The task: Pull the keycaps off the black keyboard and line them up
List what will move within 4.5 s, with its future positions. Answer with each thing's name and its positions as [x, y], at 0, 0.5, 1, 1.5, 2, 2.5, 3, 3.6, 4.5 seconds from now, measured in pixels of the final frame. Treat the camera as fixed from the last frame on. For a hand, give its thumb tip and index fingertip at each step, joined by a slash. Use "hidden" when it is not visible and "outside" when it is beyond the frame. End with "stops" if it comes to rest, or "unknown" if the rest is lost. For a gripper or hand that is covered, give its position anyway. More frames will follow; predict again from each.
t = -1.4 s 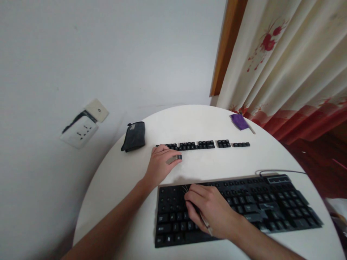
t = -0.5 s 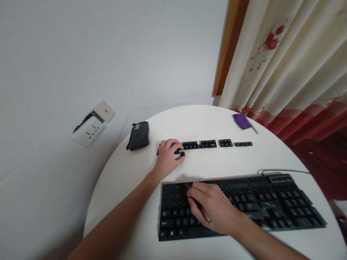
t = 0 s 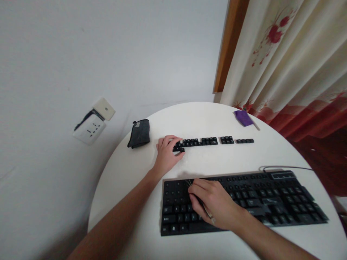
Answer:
wire keycap puller: [201, 203] [201, 203] [201, 203] [212, 186] [220, 179] [216, 185] [210, 200] [218, 178] [216, 174]
black keycap: hidden hidden hidden hidden hidden hidden hidden [208, 192] [198, 175]
left hand: [182, 152]/[182, 140] [182, 152]/[181, 139] [182, 151]/[181, 139] [181, 151]/[179, 138] [181, 150]/[183, 141] [180, 149]/[184, 144] [180, 149]/[185, 147] [183, 152]/[187, 152] [200, 178]/[202, 176]
right hand: [194, 197]/[191, 201] [194, 197]/[191, 202] [194, 197]/[190, 201] [202, 182]/[197, 184] [207, 170]/[207, 185] [200, 183]/[212, 198] [197, 196]/[210, 207] [205, 180]/[210, 192] [204, 169]/[205, 180]

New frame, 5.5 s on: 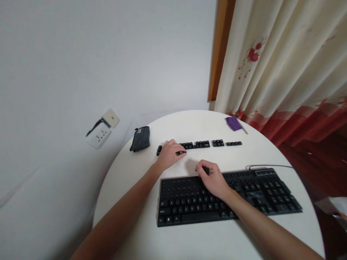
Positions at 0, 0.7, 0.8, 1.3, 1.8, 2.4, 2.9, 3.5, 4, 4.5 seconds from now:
wire keycap puller: [205, 170] [204, 172] [204, 172] [204, 172] [209, 168] [208, 178] [208, 180] [206, 177] [207, 181] [210, 171]
left hand: [186, 153]/[187, 152] [184, 155]/[185, 143] [183, 154]/[185, 142] [182, 153]/[183, 141] [183, 152]/[187, 150] [187, 159]/[190, 159] stops
right hand: [197, 165]/[197, 174] [195, 168]/[196, 177] [195, 168]/[196, 177] [195, 168]/[196, 177] [198, 162]/[197, 172] [196, 180]/[205, 194] [195, 180]/[206, 193] [193, 179]/[205, 192] [197, 183]/[204, 197] [198, 173]/[201, 187]

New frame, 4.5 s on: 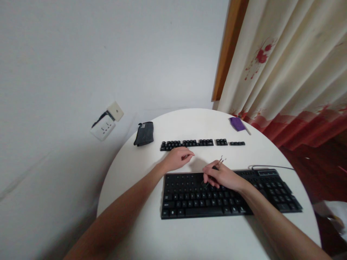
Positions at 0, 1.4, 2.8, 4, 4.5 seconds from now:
black keycap: [206, 183] [197, 170] [198, 160] [189, 150] [189, 148]
left hand: [191, 157]/[194, 157] [200, 178]/[198, 170] [201, 167]/[204, 161] [191, 152]/[193, 141] [189, 151]/[190, 140]
right hand: [203, 170]/[206, 184] [199, 166]/[197, 175] [200, 161]/[201, 170] stops

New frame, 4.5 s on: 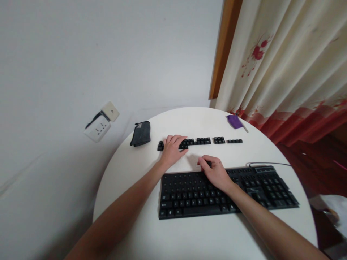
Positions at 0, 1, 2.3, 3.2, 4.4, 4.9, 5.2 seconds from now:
wire keycap puller: [209, 163] [209, 163] [217, 167] [212, 171] [211, 164] stops
left hand: [187, 150]/[187, 138] [186, 149]/[186, 137] [185, 147]/[189, 147] [185, 146]/[188, 147] [199, 169]/[202, 164] [199, 174]/[199, 169] [200, 173]/[199, 168]
right hand: [199, 158]/[198, 167] [199, 159]/[198, 167] [205, 169]/[212, 176] [204, 170]/[212, 181] [206, 154]/[206, 166] [201, 159]/[207, 169] [201, 159]/[207, 169]

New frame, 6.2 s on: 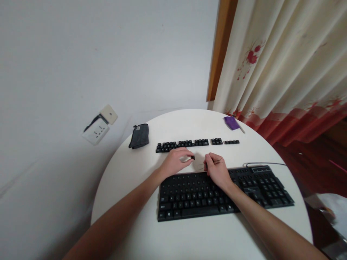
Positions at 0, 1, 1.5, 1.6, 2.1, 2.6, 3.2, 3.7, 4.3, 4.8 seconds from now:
wire keycap puller: [210, 163] [209, 163] [209, 163] [208, 163] [208, 163] [209, 163] [209, 163] [225, 158] [224, 175] [218, 181]
black keycap: [192, 157] [190, 151] [189, 151] [189, 150] stops
left hand: [193, 159]/[195, 157] [192, 153]/[191, 152] [191, 153]/[193, 144] [191, 152]/[193, 141] [189, 150]/[191, 139] [188, 151]/[190, 140] [188, 150]/[191, 140] [190, 150]/[194, 149] stops
right hand: [205, 154]/[205, 164] [203, 156]/[203, 166] [203, 156]/[204, 166] [203, 156]/[203, 166] [203, 156]/[203, 166] [203, 156]/[204, 166] [203, 156]/[203, 166] [218, 146]/[217, 158] [214, 167]/[219, 181] [209, 175]/[214, 186]

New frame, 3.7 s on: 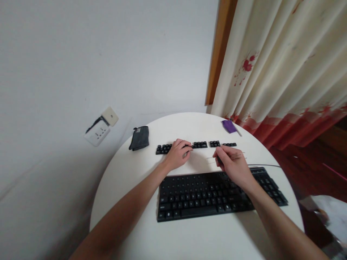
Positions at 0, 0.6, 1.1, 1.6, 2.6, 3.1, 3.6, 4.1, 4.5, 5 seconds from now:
wire keycap puller: [222, 159] [221, 176] [216, 181] [223, 173] [232, 163] [231, 162] [231, 163] [230, 163] stops
black keycap: hidden hidden hidden hidden [213, 182] [204, 152] [204, 154] [205, 156] [203, 157] [194, 147]
left hand: [189, 151]/[193, 151] [189, 150]/[193, 151] [189, 150]/[193, 151] [188, 149]/[192, 150] [215, 188]/[222, 186] [204, 154]/[207, 149] [205, 156]/[205, 149] [210, 161]/[207, 156] [209, 161]/[209, 156] [199, 149]/[199, 147]
right hand: [216, 148]/[215, 159] [212, 168]/[217, 182] [208, 176]/[212, 186] [212, 167]/[216, 180] [231, 152]/[228, 163] [230, 152]/[227, 163] [229, 153]/[226, 164] [227, 153]/[226, 165] [225, 154]/[224, 167] [224, 154]/[223, 166]

